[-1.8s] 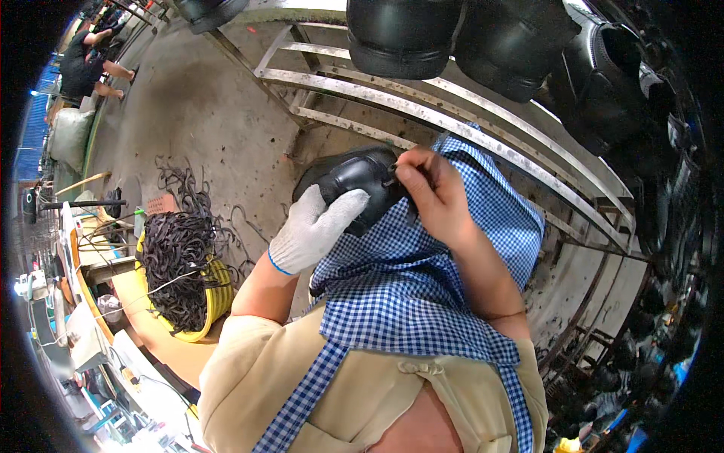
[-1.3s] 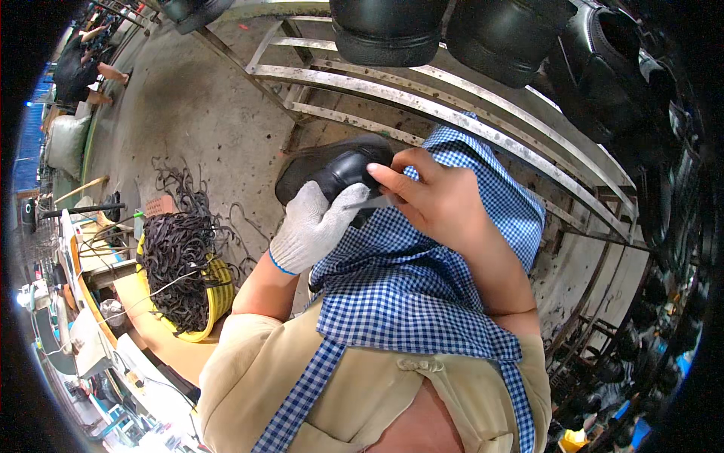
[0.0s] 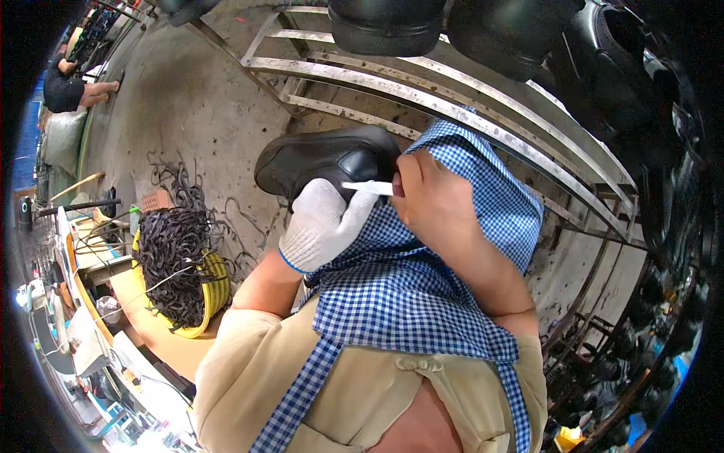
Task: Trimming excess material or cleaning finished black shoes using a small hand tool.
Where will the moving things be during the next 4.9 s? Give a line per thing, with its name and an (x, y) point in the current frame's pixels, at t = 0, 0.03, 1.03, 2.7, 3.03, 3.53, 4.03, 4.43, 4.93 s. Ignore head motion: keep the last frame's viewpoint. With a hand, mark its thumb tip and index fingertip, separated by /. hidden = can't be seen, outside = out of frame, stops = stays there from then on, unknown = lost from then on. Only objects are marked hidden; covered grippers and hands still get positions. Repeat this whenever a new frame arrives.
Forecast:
black lace-up shoe: (326, 164) (325, 163) (379, 164) (333, 172) (336, 212) (350, 221) (358, 225) (377, 238) (393, 244)
small metal trimming knife: (373, 188) (374, 182) (472, 130) (416, 201) (396, 170) (389, 175) (409, 187) (436, 243) (474, 220)
left hand: (369, 192)/(369, 179) (372, 192)/(371, 178) (265, 143)/(277, 123) (295, 169)/(246, 115) (351, 190)/(337, 123) (380, 209)/(372, 137) (393, 207)/(383, 140) (429, 233)/(439, 181) (447, 244)/(457, 194)
right hand: (396, 185)/(401, 166) (397, 183)/(404, 167) (408, 182)/(425, 130) (401, 209)/(403, 171) (426, 194)/(410, 157) (433, 210)/(401, 176) (445, 206)/(424, 172) (479, 233)/(476, 221) (476, 227)/(484, 210)

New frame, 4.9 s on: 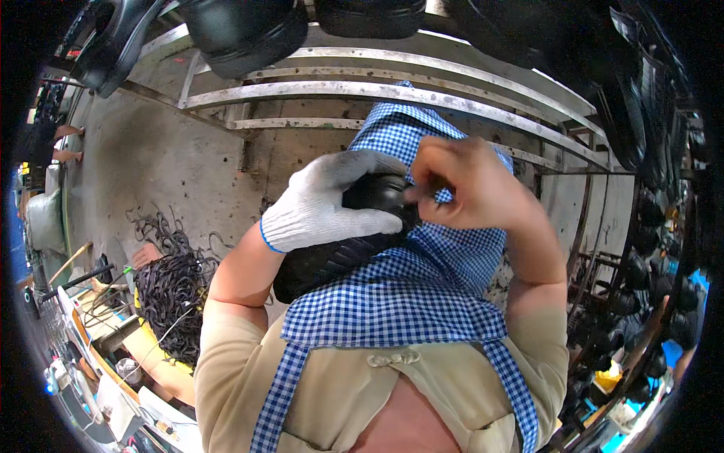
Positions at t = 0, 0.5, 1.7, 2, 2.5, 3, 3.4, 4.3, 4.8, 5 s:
black lace-up shoe: (343, 240) (348, 242) (352, 248) (356, 249) (352, 231) (211, 149) (165, 39) (190, 46) stops
black lace-up shoe: (116, 43) (116, 43) (116, 43) (116, 43) (116, 43) (116, 43) (119, 35) (251, 192) (236, 186) (237, 190)
small metal trimming knife: (419, 195) (396, 238) (403, 228) (419, 213) (446, 184) (333, 152) (228, 134) (313, 159) (269, 216) (268, 218)
left hand: (396, 227)/(396, 174) (400, 226)/(402, 175) (415, 231)/(407, 186) (406, 233)/(400, 182) (380, 220)/(381, 168) (126, 86)/(144, 60) (100, 55)/(90, 60) (217, 200)/(236, 178) (254, 196)/(254, 172) (250, 196)/(250, 172)
right hand: (423, 201)/(425, 183) (438, 219)/(435, 207) (433, 225)/(433, 208) (432, 223)/(433, 209) (414, 217)/(422, 207) (310, 228)/(277, 208) (222, 65)/(185, 115) (291, 203)/(268, 151) (292, 185)/(275, 171) (287, 179)/(277, 168)

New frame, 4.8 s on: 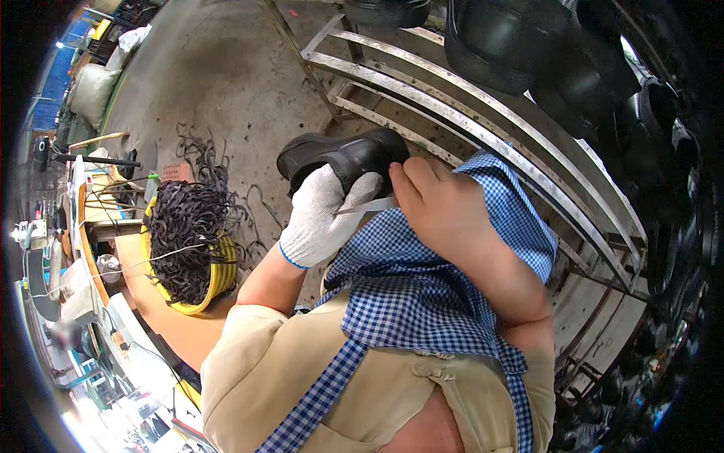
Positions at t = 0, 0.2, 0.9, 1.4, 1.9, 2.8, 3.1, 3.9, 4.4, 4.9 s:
black lace-up shoe: (343, 161) (341, 164) (348, 160) (370, 146) (353, 197) (385, 239) (385, 241) (389, 252) (389, 223) (315, 144)
small metal trimming knife: (371, 206) (366, 207) (425, 204) (442, 195) (459, 185) (454, 237) (473, 229) (470, 245) (477, 227) hidden
left hand: (370, 181)/(378, 159) (364, 179)/(372, 157) (345, 168)/(356, 149) (334, 207)/(315, 173) (365, 178)/(344, 115) (414, 238)/(420, 187) (409, 237)/(414, 187) (427, 257)/(434, 210) (384, 207)/(395, 162) (233, 102)/(249, 86)
right hand: (406, 190)/(399, 170) (401, 181)/(398, 167) (397, 207)/(401, 201) (438, 197)/(410, 192) (436, 184)/(433, 168) (459, 228)/(462, 217) (456, 230)/(456, 216) (462, 251)/(469, 240) (439, 244)/(450, 232) (411, 217)/(413, 170)

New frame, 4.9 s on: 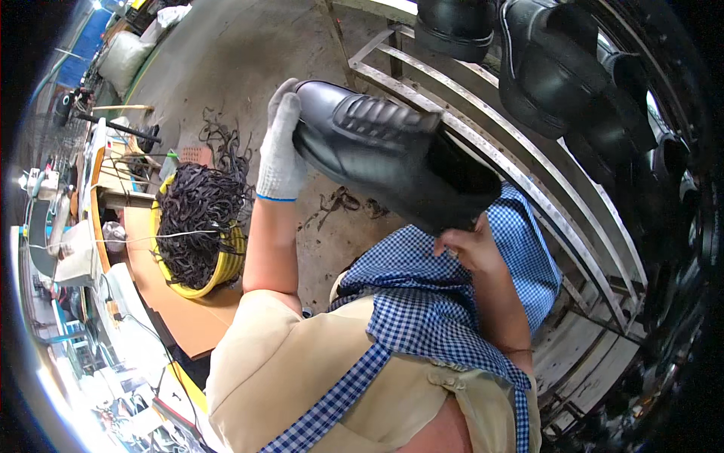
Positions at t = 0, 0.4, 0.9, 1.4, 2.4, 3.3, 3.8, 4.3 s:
black lace-up shoe: (394, 156) (368, 83) hidden outside outside hidden hidden hidden
wheeled metal shoe rack: (518, 156) (518, 156) (518, 156) (591, 191) (525, 122) (631, 189) (673, 222) (540, 132)
left hand: (286, 97)/(301, 85) (328, 139)/(298, 103) (329, 47)/(360, 35) (463, 108)/(472, 122) (432, 90)/(430, 93) (592, 295)/(594, 287) (609, 252)/(611, 250) (537, 247)/(529, 244)
right hand: (437, 237)/(444, 193) (390, 216)/(437, 150) (443, 194)/(459, 161) (638, 379)/(638, 366) (657, 303)/(654, 302) (649, 244)/(645, 246) (645, 262)/(647, 238) (635, 271)/(636, 257)

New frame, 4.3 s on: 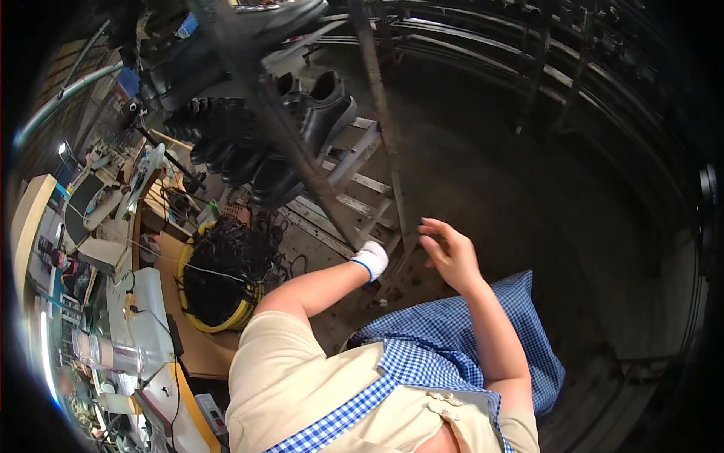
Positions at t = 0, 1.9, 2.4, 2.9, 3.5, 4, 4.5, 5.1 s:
left hand: (379, 259)/(375, 258) (521, 345)/(511, 337) (527, 333)/(518, 323) (509, 307)/(501, 296) (522, 320)/(519, 306) (613, 380)/(613, 379) (632, 386)/(635, 382) (609, 451)/(611, 451)
right hand: (423, 241)/(424, 223) outside/(440, 450) (432, 435)/(435, 429) (422, 411)/(423, 405) (399, 399)/(402, 393) unknown

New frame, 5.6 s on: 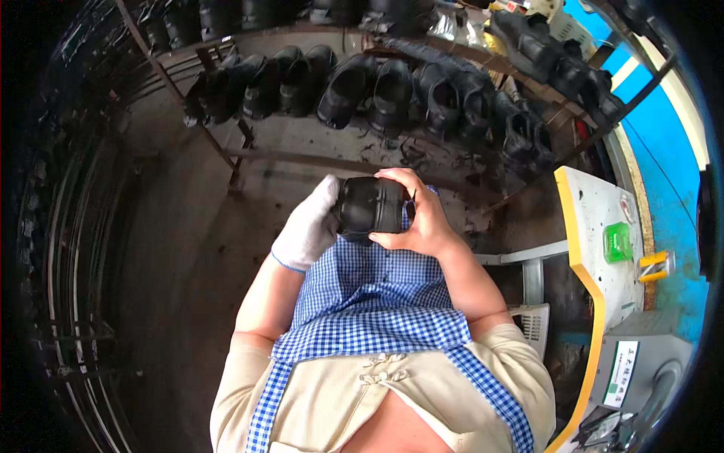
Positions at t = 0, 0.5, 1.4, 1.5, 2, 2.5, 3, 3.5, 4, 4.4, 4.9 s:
black lace-up shoe: (369, 207) (343, 207) (348, 208) (348, 211) (357, 201) (313, 200) (312, 200) (306, 204) (333, 204) (324, 196) (317, 206)
small metal trimming knife: (412, 204) (401, 241) (434, 191) (434, 186) (442, 185) (396, 189) (352, 194) (348, 196) (406, 206) (377, 194) (383, 227)
left hand: (342, 192)/(358, 190) (358, 219)/(363, 204) (368, 219)/(369, 207) (366, 219)/(368, 208) (353, 195)/(372, 193) (342, 218)/(332, 187) (324, 202)/(326, 188) (327, 206)/(323, 192) (337, 210)/(345, 200) (383, 271)/(382, 248) (308, 187)/(290, 149)
right hand: (376, 238)/(386, 171) (385, 224)/(375, 206) (388, 201)/(393, 205) (388, 198)/(393, 203) (390, 195)/(393, 191) (391, 219)/(384, 193) (373, 228)/(360, 198) (367, 230)/(355, 201) (382, 212)/(380, 185) (388, 232)/(367, 209) (394, 219)/(384, 220)

